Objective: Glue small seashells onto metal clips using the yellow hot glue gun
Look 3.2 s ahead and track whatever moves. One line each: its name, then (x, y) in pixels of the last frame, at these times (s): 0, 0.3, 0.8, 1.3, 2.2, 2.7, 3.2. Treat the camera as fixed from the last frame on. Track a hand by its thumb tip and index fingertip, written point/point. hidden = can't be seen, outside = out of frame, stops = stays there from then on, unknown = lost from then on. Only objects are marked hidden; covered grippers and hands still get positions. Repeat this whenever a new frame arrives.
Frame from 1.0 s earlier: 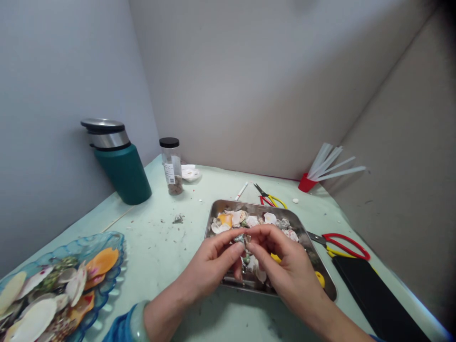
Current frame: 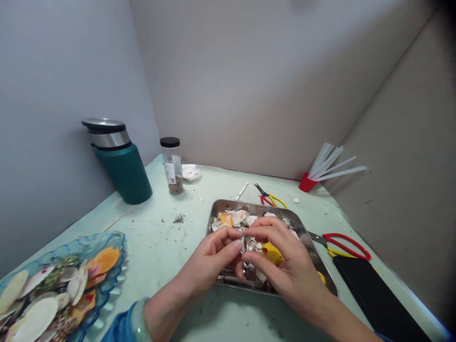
yellow hot glue gun: (273, 253) (273, 253) (273, 253) (276, 258) (311, 245) (312, 244) (312, 238)
metal clip decorated with small shells: (243, 244) (243, 244) (243, 243) (234, 235) (238, 238) (236, 236) (231, 237)
left hand: (244, 242)/(247, 241) (245, 242)/(247, 242) (243, 241)/(245, 238) (235, 234)/(235, 225) (243, 244)/(241, 230) (239, 240)/(237, 226) (230, 243)/(238, 231)
right hand: (249, 250)/(244, 237) (248, 250)/(245, 238) (248, 251)/(245, 236) (288, 269)/(287, 257) (285, 254)/(278, 235) (289, 257)/(278, 241) (291, 251)/(280, 241)

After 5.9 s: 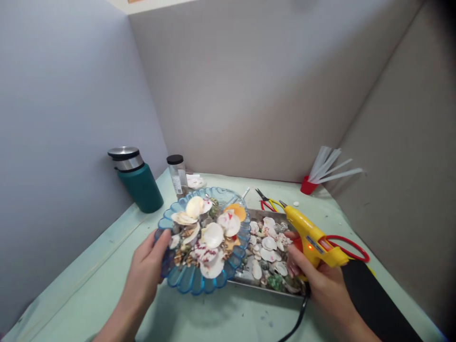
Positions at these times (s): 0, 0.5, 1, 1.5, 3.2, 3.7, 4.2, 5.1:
blue scalloped plate: (204, 240) (236, 213) hidden hidden (156, 248) stops
pile of large assorted seashells: (206, 236) (255, 251) stops
left hand: (173, 230)/(176, 236) (202, 226)/(204, 214) unknown

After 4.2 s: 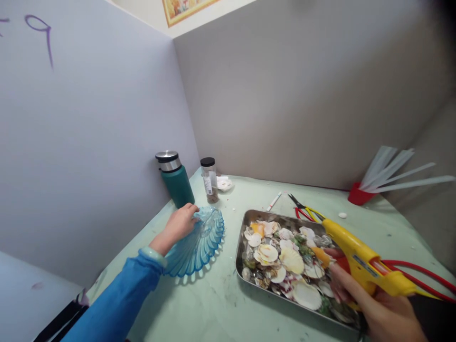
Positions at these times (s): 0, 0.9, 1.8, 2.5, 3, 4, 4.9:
yellow hot glue gun: hidden (364, 260) (363, 263) (358, 265) (362, 265) (334, 263) (330, 262)
left hand: (198, 218)/(200, 214) (286, 276)/(284, 255) (266, 255)/(267, 255) (273, 251)/(272, 249) (271, 251)/(274, 251) (270, 239)/(273, 236) (270, 253)/(270, 255)

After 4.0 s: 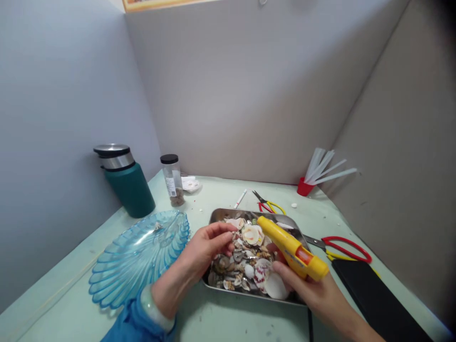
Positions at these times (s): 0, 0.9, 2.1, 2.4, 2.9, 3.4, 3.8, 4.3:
yellow hot glue gun: (291, 249) (287, 249) (276, 238) (284, 237) (287, 237) (284, 242) (282, 245) (284, 247)
left hand: (235, 236)/(238, 233) (237, 251)/(236, 254) (256, 260)/(250, 262) (259, 266)/(254, 257) (258, 261)/(252, 257) (253, 253)/(251, 255) (251, 251)/(246, 255) (255, 263)/(254, 249)
right hand: (274, 265)/(267, 251) (273, 265)/(267, 249) (257, 252)/(256, 239) (262, 250)/(262, 236) (263, 247)/(264, 234) (260, 253)/(262, 240) (258, 258)/(258, 244) (260, 260)/(257, 249)

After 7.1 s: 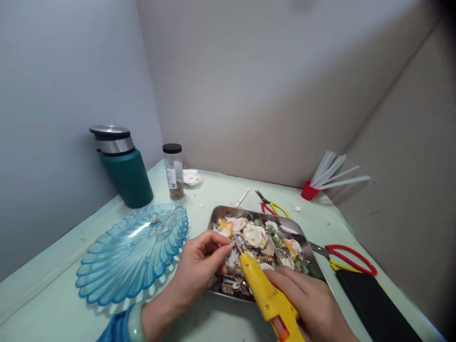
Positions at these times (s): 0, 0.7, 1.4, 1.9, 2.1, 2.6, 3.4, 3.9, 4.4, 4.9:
right hand: (270, 309)/(263, 276) (273, 305)/(265, 273) (270, 306)/(264, 274) (269, 310)/(263, 273) (272, 301)/(264, 271) (273, 301)/(265, 271) (275, 304)/(264, 274) (277, 302)/(264, 274) (272, 307)/(264, 275) (268, 316)/(262, 277)

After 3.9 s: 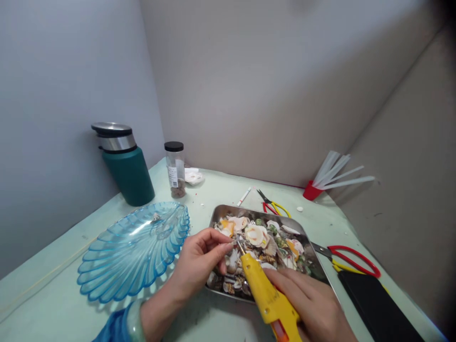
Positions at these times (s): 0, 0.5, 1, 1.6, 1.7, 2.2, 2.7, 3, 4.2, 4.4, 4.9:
right hand: (279, 303)/(267, 274) (275, 308)/(266, 275) (270, 316)/(264, 277) (274, 307)/(269, 272) (275, 304)/(269, 272) (273, 305)/(268, 271) (272, 308)/(266, 273) (274, 305)/(268, 272) (276, 305)/(264, 276) (273, 309)/(263, 277) (272, 304)/(266, 272)

